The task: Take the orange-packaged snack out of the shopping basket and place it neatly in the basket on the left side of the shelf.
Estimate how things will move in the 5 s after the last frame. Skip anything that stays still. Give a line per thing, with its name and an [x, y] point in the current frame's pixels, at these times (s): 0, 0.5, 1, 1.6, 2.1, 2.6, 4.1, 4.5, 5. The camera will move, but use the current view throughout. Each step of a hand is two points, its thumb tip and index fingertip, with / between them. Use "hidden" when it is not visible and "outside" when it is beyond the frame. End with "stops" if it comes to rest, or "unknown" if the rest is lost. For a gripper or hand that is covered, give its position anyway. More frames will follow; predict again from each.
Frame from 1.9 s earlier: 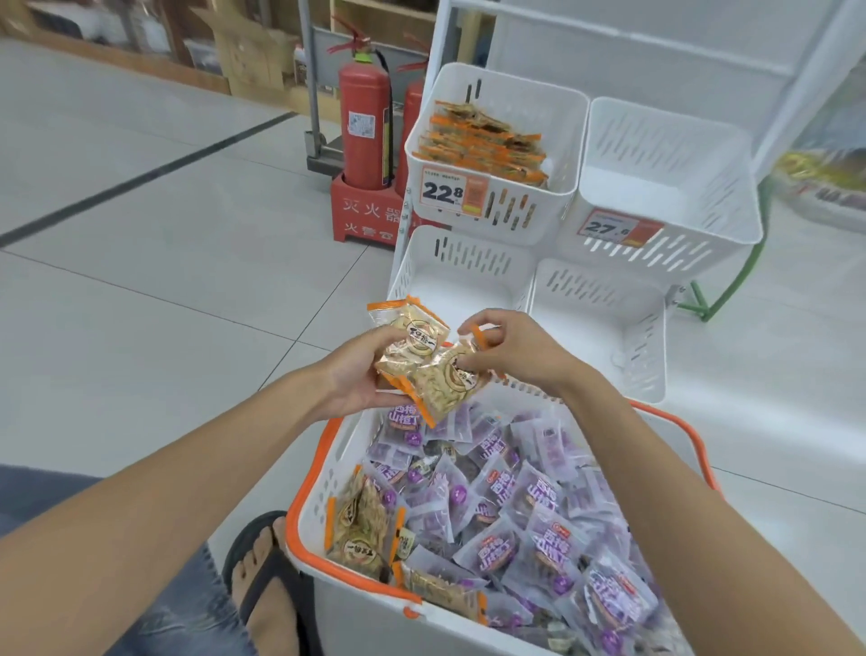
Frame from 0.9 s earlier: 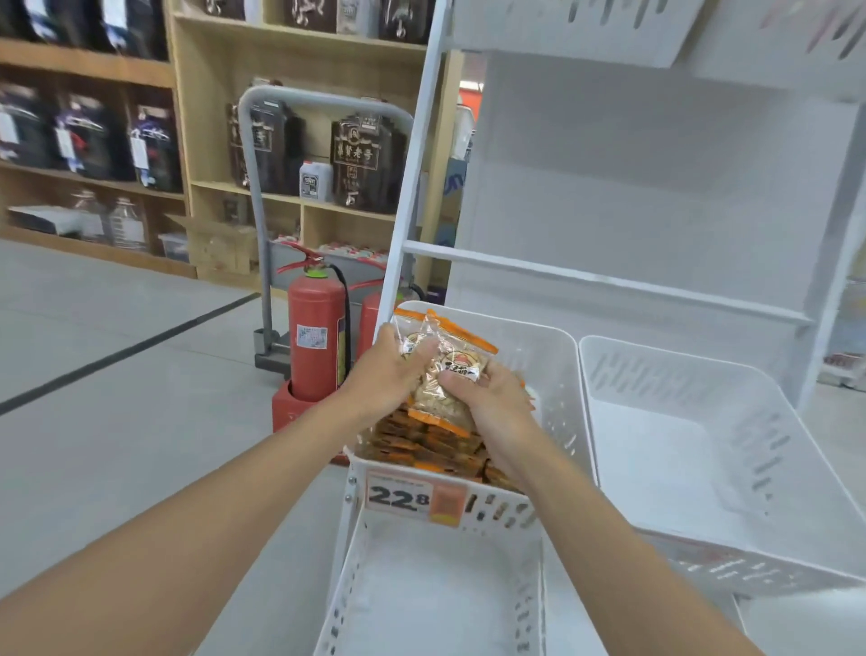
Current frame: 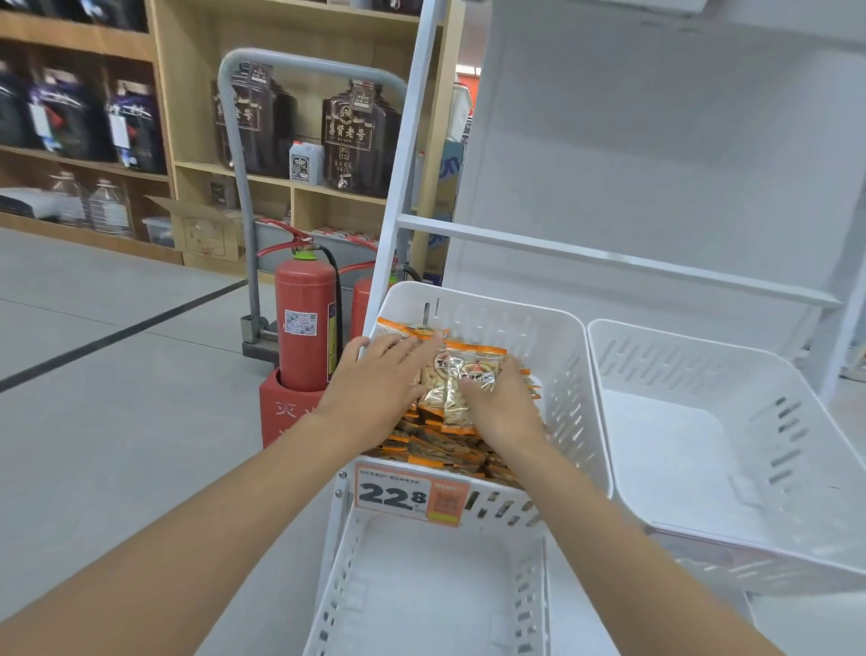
left hand: [422, 382]/[441, 330] [435, 398]/[447, 366] [433, 395]/[452, 360] [437, 398]/[453, 356] [441, 403]/[444, 350] outside outside outside outside
right hand: [468, 374]/[496, 353] [482, 404]/[496, 352] [482, 396]/[497, 355] [489, 414]/[491, 367] [483, 419]/[487, 366] outside outside outside outside

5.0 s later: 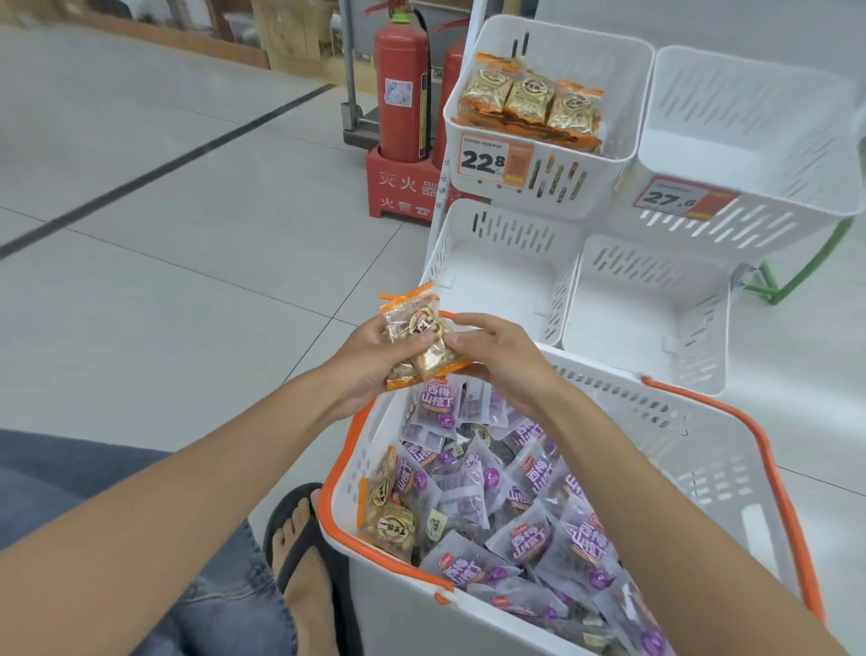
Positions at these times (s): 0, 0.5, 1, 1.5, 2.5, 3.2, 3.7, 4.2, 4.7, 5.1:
orange snack packet: [410, 325] [495, 158] [489, 103] [482, 116] [482, 109] [480, 94] stops
orange snack packet: [436, 352] [519, 168] [524, 117] [521, 122] [523, 127] [530, 110] stops
orange snack packet: [380, 484] [380, 484] [380, 484] [380, 484] [380, 484] [380, 484] [374, 498] [366, 371] [377, 375] [415, 357]
orange snack packet: [392, 527] [392, 527] [392, 527] [392, 527] [392, 527] [392, 527] [392, 527] [392, 527] [408, 542] [433, 357]
left hand: [433, 337]/[429, 321] [510, 104]/[507, 121] [502, 89]/[494, 32] [488, 126]/[509, 77] [502, 113]/[502, 65] [444, 305]/[443, 284] [386, 384]/[382, 365] [372, 361]/[359, 345] [385, 365]/[375, 353] [420, 316]/[431, 321]
right hand: [447, 342]/[447, 326] [521, 156]/[532, 157] [532, 120]/[554, 66] [520, 122]/[534, 89] [514, 120]/[527, 85] [455, 318]/[452, 290] [382, 494]/[387, 494] [380, 506]/[371, 483] [377, 539]/[374, 544] [449, 325]/[443, 326]

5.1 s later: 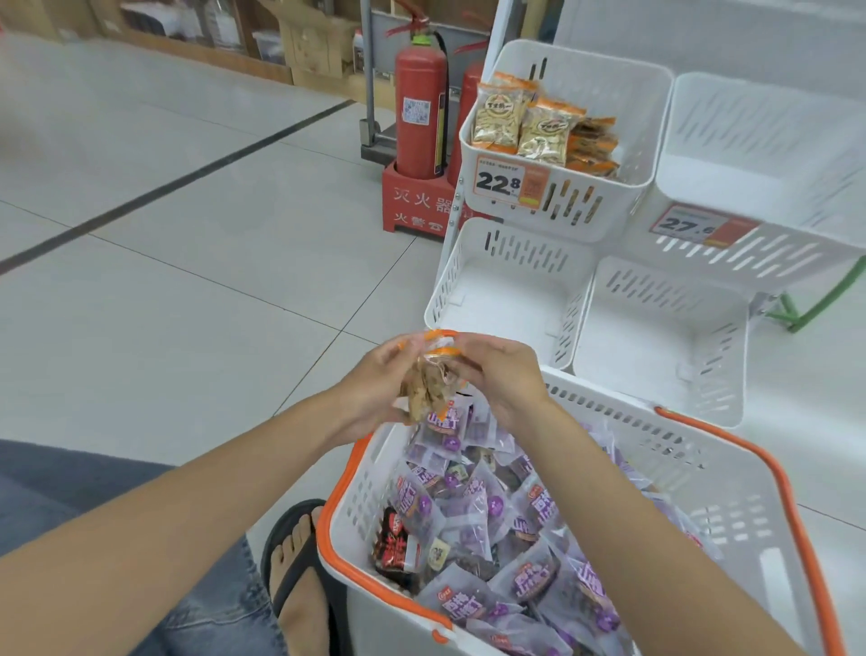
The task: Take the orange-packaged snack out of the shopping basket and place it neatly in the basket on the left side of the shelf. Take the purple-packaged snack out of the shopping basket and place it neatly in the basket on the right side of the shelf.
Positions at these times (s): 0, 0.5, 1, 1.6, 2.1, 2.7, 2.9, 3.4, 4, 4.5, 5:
orange snack packet: [422, 379] [433, 294] [508, 135] [499, 120] [498, 127] [500, 123] stops
orange snack packet: [440, 379] [474, 314] [548, 148] [546, 133] [538, 132] [540, 122] [545, 127] stops
purple snack packet: hidden hidden hidden hidden hidden hidden hidden [586, 457] [598, 465] [545, 416] [563, 390]
purple snack packet: hidden hidden hidden hidden hidden hidden hidden hidden hidden [605, 429] [601, 410]
left hand: [429, 337]/[439, 342] [455, 298]/[449, 275] [530, 87]/[522, 119] [502, 135]/[500, 100] [504, 137]/[485, 100] [498, 136]/[491, 107] [533, 159]/[531, 140] [518, 425]/[513, 413] [608, 489]/[590, 468] [562, 426]/[541, 405] [594, 405]/[540, 376]
right hand: [457, 347]/[451, 348] [464, 317]/[470, 274] [539, 125]/[546, 139] [543, 140]/[580, 101] [534, 150]/[555, 112] [541, 149]/[548, 130] [557, 188]/[565, 164] [596, 489]/[601, 461] [615, 459]/[620, 437] [606, 446]/[612, 419] [634, 387]/[633, 390]

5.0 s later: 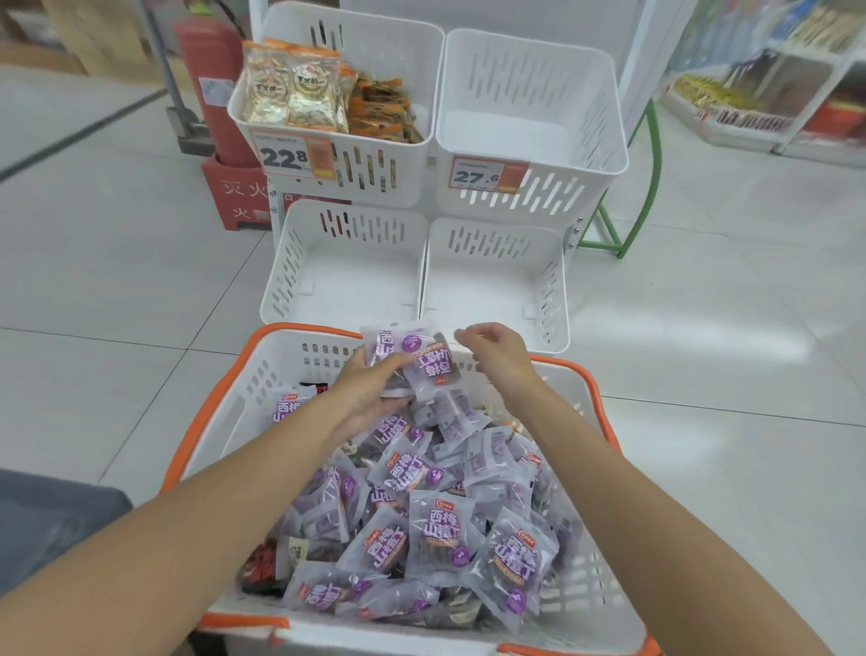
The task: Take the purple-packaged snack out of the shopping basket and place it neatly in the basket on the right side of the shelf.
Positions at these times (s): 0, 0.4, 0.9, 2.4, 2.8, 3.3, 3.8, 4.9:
purple snack packet: [395, 354] [358, 327] [432, 259] hidden hidden hidden hidden [463, 148]
purple snack packet: [433, 365] [445, 332] [453, 262] hidden hidden hidden hidden hidden
purple snack packet: hidden hidden hidden [450, 409] [448, 419] [437, 387] [387, 369] [476, 89]
purple snack packet: hidden hidden hidden hidden hidden [469, 425] [471, 409] [486, 97]
left hand: [419, 362]/[377, 346] [377, 294]/[363, 306] [445, 237]/[438, 249] [438, 311]/[427, 296] [379, 404]/[386, 388] [463, 412]/[463, 387] [414, 367]/[399, 364] [466, 144]/[441, 83]
right hand: [452, 336]/[456, 339] [456, 346]/[461, 335] [447, 249]/[423, 260] [469, 369]/[474, 367] [453, 445]/[458, 408] [439, 371]/[445, 378] [477, 377]/[502, 408] [478, 126]/[489, 92]

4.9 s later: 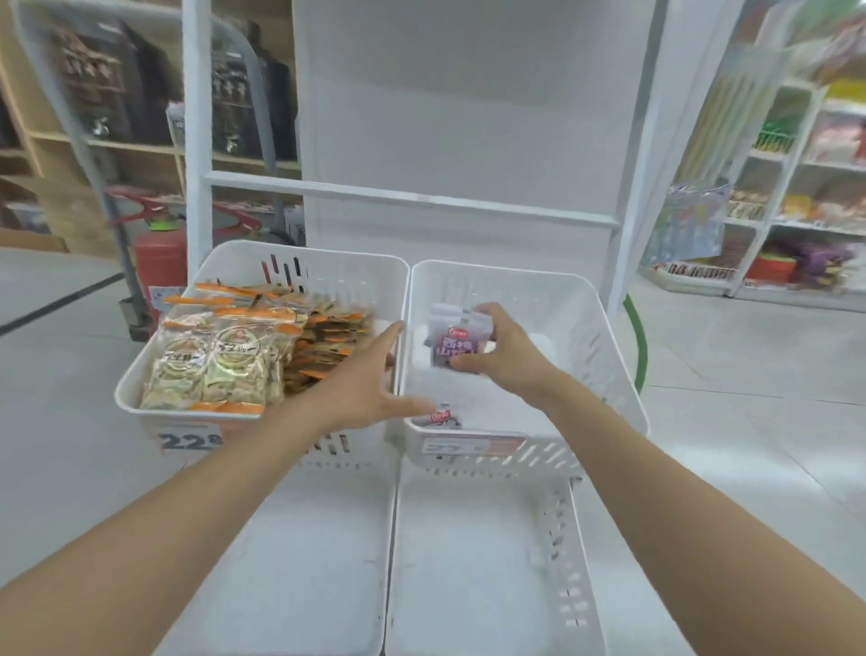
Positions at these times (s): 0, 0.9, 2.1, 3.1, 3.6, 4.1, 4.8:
purple snack packet: [448, 331] [437, 387] stops
purple snack packet: [461, 339] [438, 373] stops
purple snack packet: hidden hidden outside [489, 322] [442, 368] [438, 354] [438, 354]
purple snack packet: hidden outside outside [500, 333] [444, 356] [439, 345] [439, 345]
left hand: [440, 407]/[406, 323] outside/[385, 617] outside [441, 345]/[406, 328] [435, 365]/[413, 324] [427, 393]/[409, 372] outside
right hand: [454, 371]/[464, 330] outside outside [498, 333]/[500, 325] [441, 376]/[436, 353] [454, 387]/[478, 329] outside

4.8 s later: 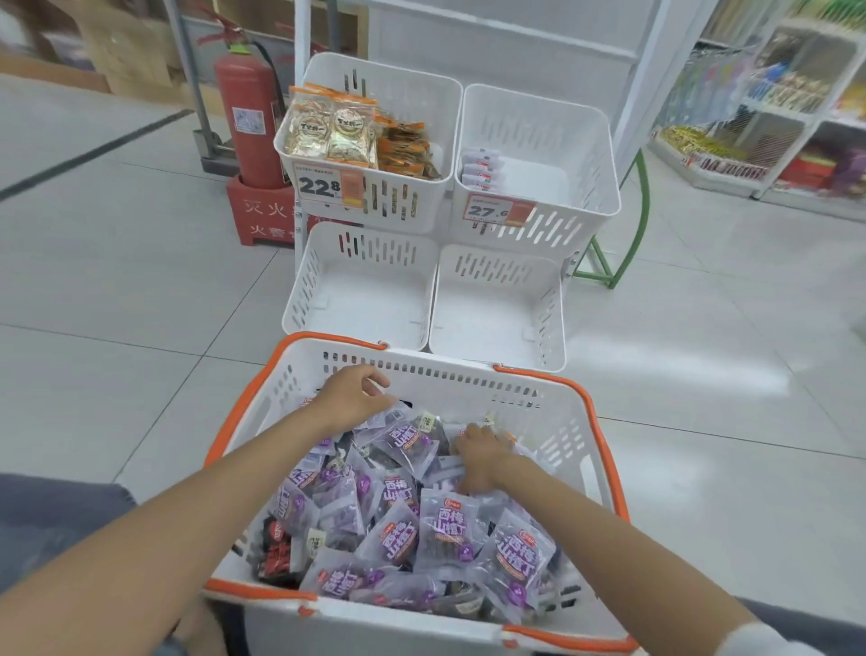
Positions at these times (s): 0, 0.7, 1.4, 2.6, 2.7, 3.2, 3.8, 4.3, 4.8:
purple snack packet: [453, 469] [371, 383] [362, 339] [528, 99] [514, 106] [480, 138] stops
purple snack packet: [410, 441] [413, 425] [421, 343] [528, 109] [510, 116] [481, 150] [486, 144] stops
purple snack packet: hidden hidden hidden hidden hidden hidden hidden [517, 432] [493, 430]
left hand: [394, 398]/[389, 387] [391, 368]/[380, 372] [359, 342]/[361, 338] [495, 170]/[477, 114] [491, 185]/[473, 119] [495, 175]/[472, 115] [436, 339]/[423, 324] [472, 408]/[470, 381] [440, 427]/[432, 388]
right hand: [457, 488]/[459, 454] [421, 408]/[432, 400] [437, 343]/[430, 303] [524, 119]/[545, 91] [504, 130]/[523, 104] [481, 137]/[497, 116] [477, 386]/[477, 368] [537, 389]/[520, 394] [489, 419]/[494, 438]

